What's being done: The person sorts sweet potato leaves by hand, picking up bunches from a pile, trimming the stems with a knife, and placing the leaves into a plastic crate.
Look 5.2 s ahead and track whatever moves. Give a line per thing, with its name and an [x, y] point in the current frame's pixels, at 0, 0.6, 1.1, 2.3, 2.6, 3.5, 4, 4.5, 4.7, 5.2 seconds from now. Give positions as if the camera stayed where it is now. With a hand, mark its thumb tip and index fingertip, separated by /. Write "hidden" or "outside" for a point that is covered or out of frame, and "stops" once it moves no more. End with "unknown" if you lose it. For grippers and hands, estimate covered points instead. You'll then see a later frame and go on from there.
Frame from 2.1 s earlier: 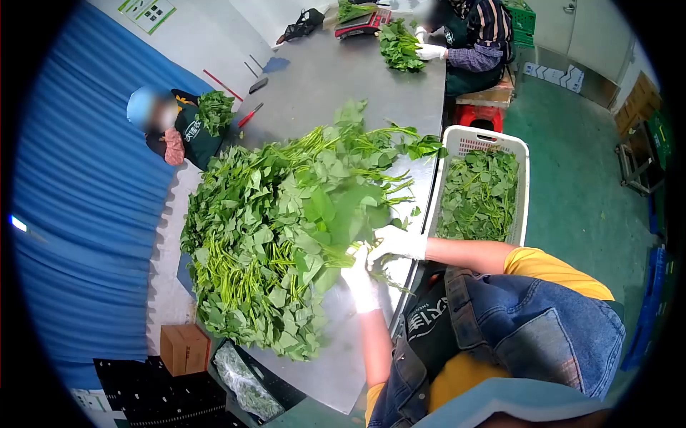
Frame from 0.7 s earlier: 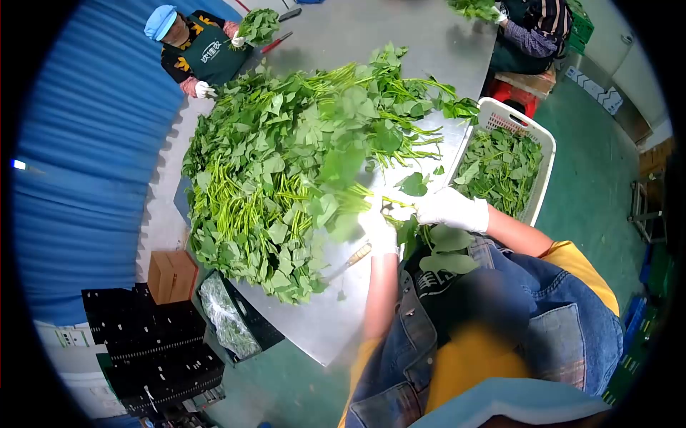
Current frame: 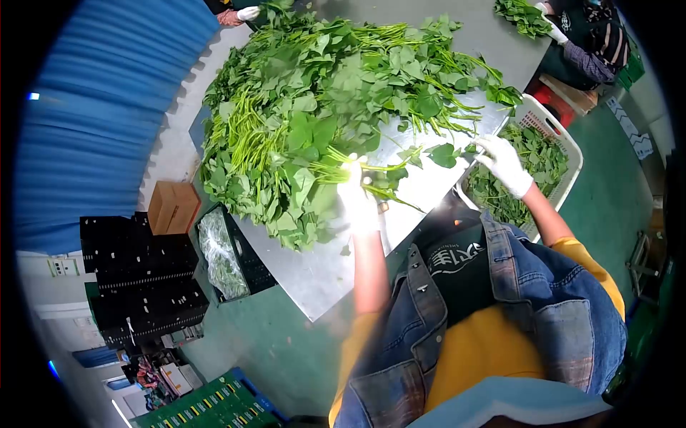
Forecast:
bunch of sweet potato leaves: [327, 166] [321, 195] [292, 241] [356, 155] [349, 156] [373, 147] [359, 142] [340, 151] [345, 151] [295, 196]
leafy sweet potato sprig: hidden [443, 108] [442, 96] [379, 148] [381, 138] hidden hidden hidden hidden hidden
left hand: [356, 164]/[353, 157] [336, 187]/[347, 179] [298, 232]/[305, 226] [390, 164]/[387, 161] [391, 163]/[387, 162] [397, 164]/[397, 158] [386, 151]/[379, 145] [364, 151]/[368, 148] [381, 158]/[376, 154] [310, 186]/[311, 178]
right hand: [478, 158]/[476, 142] [423, 161]/[417, 150] [471, 103]/[475, 103] [427, 196]/[417, 188] [400, 170]/[396, 178] [410, 180]/[411, 184] [463, 148]/[456, 151] [470, 134]/[469, 126] [407, 142]/[398, 140] [493, 147]/[491, 136]

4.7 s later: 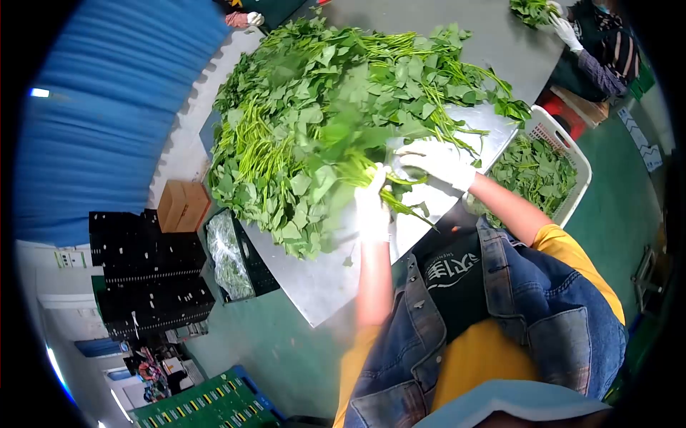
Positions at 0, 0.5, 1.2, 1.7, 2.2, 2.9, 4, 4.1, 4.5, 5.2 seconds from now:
bunch of sweet potato leaves: [348, 166] [298, 209] [309, 211] [332, 171] [345, 157] [369, 142] [332, 174] [329, 172] [352, 166] [331, 180]
leafy sweet potato sprig: hidden [431, 115] [408, 89] [383, 119] [364, 141] [385, 139] hidden hidden hidden hidden
left hand: [384, 173]/[379, 169] [312, 201]/[314, 192] [318, 200]/[323, 189] [364, 166]/[361, 158] [378, 169]/[375, 162] [400, 153]/[397, 150] [380, 174]/[373, 168] [367, 167]/[362, 161] [392, 163]/[386, 154] [352, 173]/[362, 174]
right hand: [409, 159]/[402, 156] [499, 164]/[497, 152] [434, 129]/[426, 134] [432, 180]/[421, 177] [426, 200]/[418, 188] [450, 170]/[442, 166] [520, 133]/[507, 133] [507, 133]/[494, 136] [375, 162]/[373, 157] [435, 198]/[432, 196]

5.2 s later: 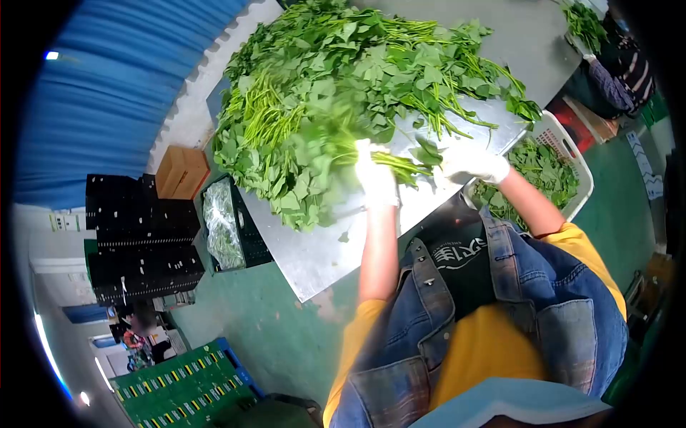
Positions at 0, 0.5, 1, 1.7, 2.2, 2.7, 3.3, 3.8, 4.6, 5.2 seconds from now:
bunch of sweet potato leaves: [341, 150] [319, 173] [314, 187] [325, 156] [329, 145] [344, 140] [327, 137] [365, 128] [377, 118] [344, 135]
leafy sweet potato sprig: hidden [419, 98] [393, 95] [361, 91] [356, 121] hidden hidden hidden hidden hidden
left hand: [364, 145]/[373, 148] [339, 159]/[347, 161] [333, 173]/[337, 173] [355, 147]/[351, 142] [368, 151]/[364, 148] [390, 148]/[383, 145] [353, 133]/[353, 128] [399, 140]/[393, 133] [407, 143]/[403, 135] [362, 140]/[369, 140]
right hand: [446, 178]/[442, 175] [460, 117]/[465, 111] [427, 112]/[432, 106] [404, 136]/[401, 130] [390, 150]/[401, 112] [396, 120]/[384, 125] [508, 160]/[508, 147] [394, 137]/[388, 125] [413, 140]/[405, 124] [461, 174]/[457, 179]

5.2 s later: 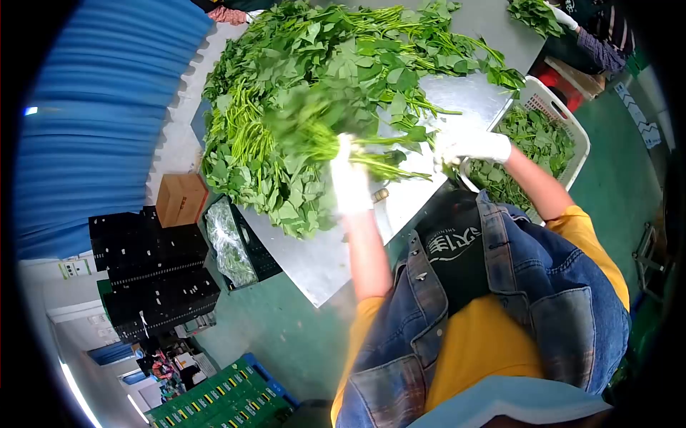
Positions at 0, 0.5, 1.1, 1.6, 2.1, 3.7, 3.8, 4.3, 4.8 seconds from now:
bunch of sweet potato leaves: [324, 139] [288, 173] [342, 136] [357, 127] [315, 144] [355, 132] [344, 139] [306, 171] [288, 190]
leafy sweet potato sprig: hidden [405, 101] [386, 89] [376, 98] hidden hidden hidden hidden hidden
handful of leafy sweet potato stems: hidden hidden hidden hidden hidden hidden hidden [403, 87] [388, 56]
left hand: [343, 141]/[350, 140] [301, 162]/[308, 159] [384, 145]/[376, 137] [404, 140]/[392, 129] [351, 137]/[344, 137] [395, 140]/[386, 130] [383, 139]/[375, 136] [327, 160]/[329, 154] [304, 182]/[304, 176]
right hand: [448, 160]/[444, 165] [440, 148]/[444, 143] [411, 141]/[411, 142] [410, 150]/[419, 145] [476, 101]/[471, 102] [385, 131]/[378, 127] [398, 121]/[387, 127] [435, 113]/[442, 101] [422, 69]/[420, 51]

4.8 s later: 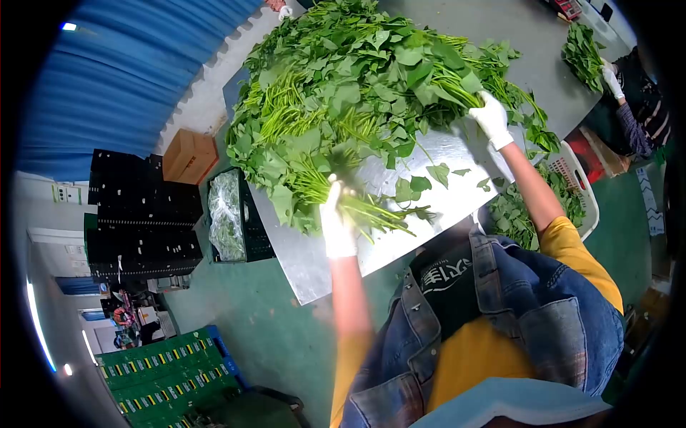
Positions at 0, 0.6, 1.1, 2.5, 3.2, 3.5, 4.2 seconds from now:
bunch of sweet potato leaves: [316, 187] [320, 204] [312, 228] [338, 184] [387, 162] [382, 147] [353, 158]
handful of leafy sweet potato stems: [445, 86] [418, 113] hidden hidden hidden hidden hidden
leafy sweet potato sprig: hidden [433, 102] [406, 87] [374, 157] [404, 146] hidden hidden
left hand: [335, 184]/[335, 178] [340, 194]/[339, 184] [337, 218]/[330, 209] [378, 179]/[370, 170] [426, 171]/[415, 162] [418, 156]/[414, 159] [387, 162]/[384, 156]
right hand: [473, 109]/[476, 90] [454, 144]/[450, 133] [422, 111]/[425, 107] [435, 201]/[424, 191] [439, 157]/[430, 158] [500, 161]/[497, 164] [511, 182]/[515, 177]

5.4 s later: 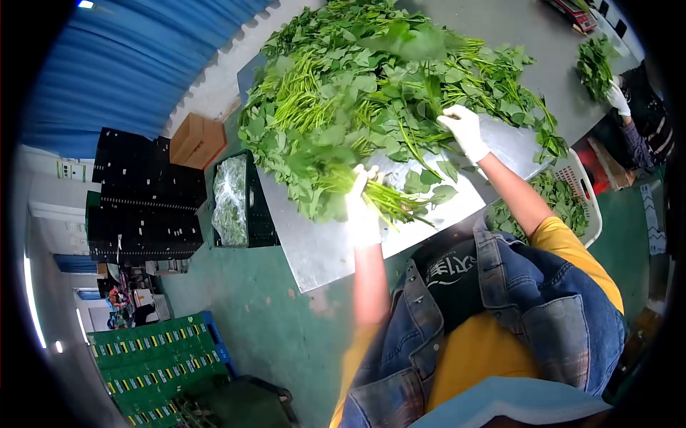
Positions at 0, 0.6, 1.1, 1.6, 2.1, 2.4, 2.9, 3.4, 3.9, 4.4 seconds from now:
bunch of sweet potato leaves: [338, 182] [371, 149] [328, 162] [338, 166] [307, 188] [311, 196] [345, 158] [373, 150] [388, 142] [383, 147]
leafy sweet potato sprig: [423, 70] [389, 134] [360, 159] hidden hidden hidden hidden hidden hidden hidden
leafy sweet potato sprig: [407, 139] [407, 139] [407, 139] [407, 139] [407, 139] [396, 139] [371, 144] [394, 141] hidden hidden
leafy sweet potato sprig: hidden hidden hidden hidden hidden hidden hidden hidden [415, 116] [432, 105]
left hand: [364, 174]/[363, 168] [404, 149]/[399, 142] [356, 165]/[351, 155] [365, 173]/[361, 166] [337, 191]/[329, 184] [334, 197]/[333, 193] [382, 164]/[381, 157] [405, 166]/[398, 157] [420, 157]/[409, 149] [422, 159]/[412, 154]
right hand: [439, 118]/[443, 113] [433, 160]/[433, 154] [509, 133]/[494, 133] [432, 173]/[428, 174] [431, 179]/[430, 179] [404, 163]/[408, 161] [400, 183]/[399, 184] [440, 180]/[431, 172] [428, 157]/[424, 149] [444, 151]/[447, 147]

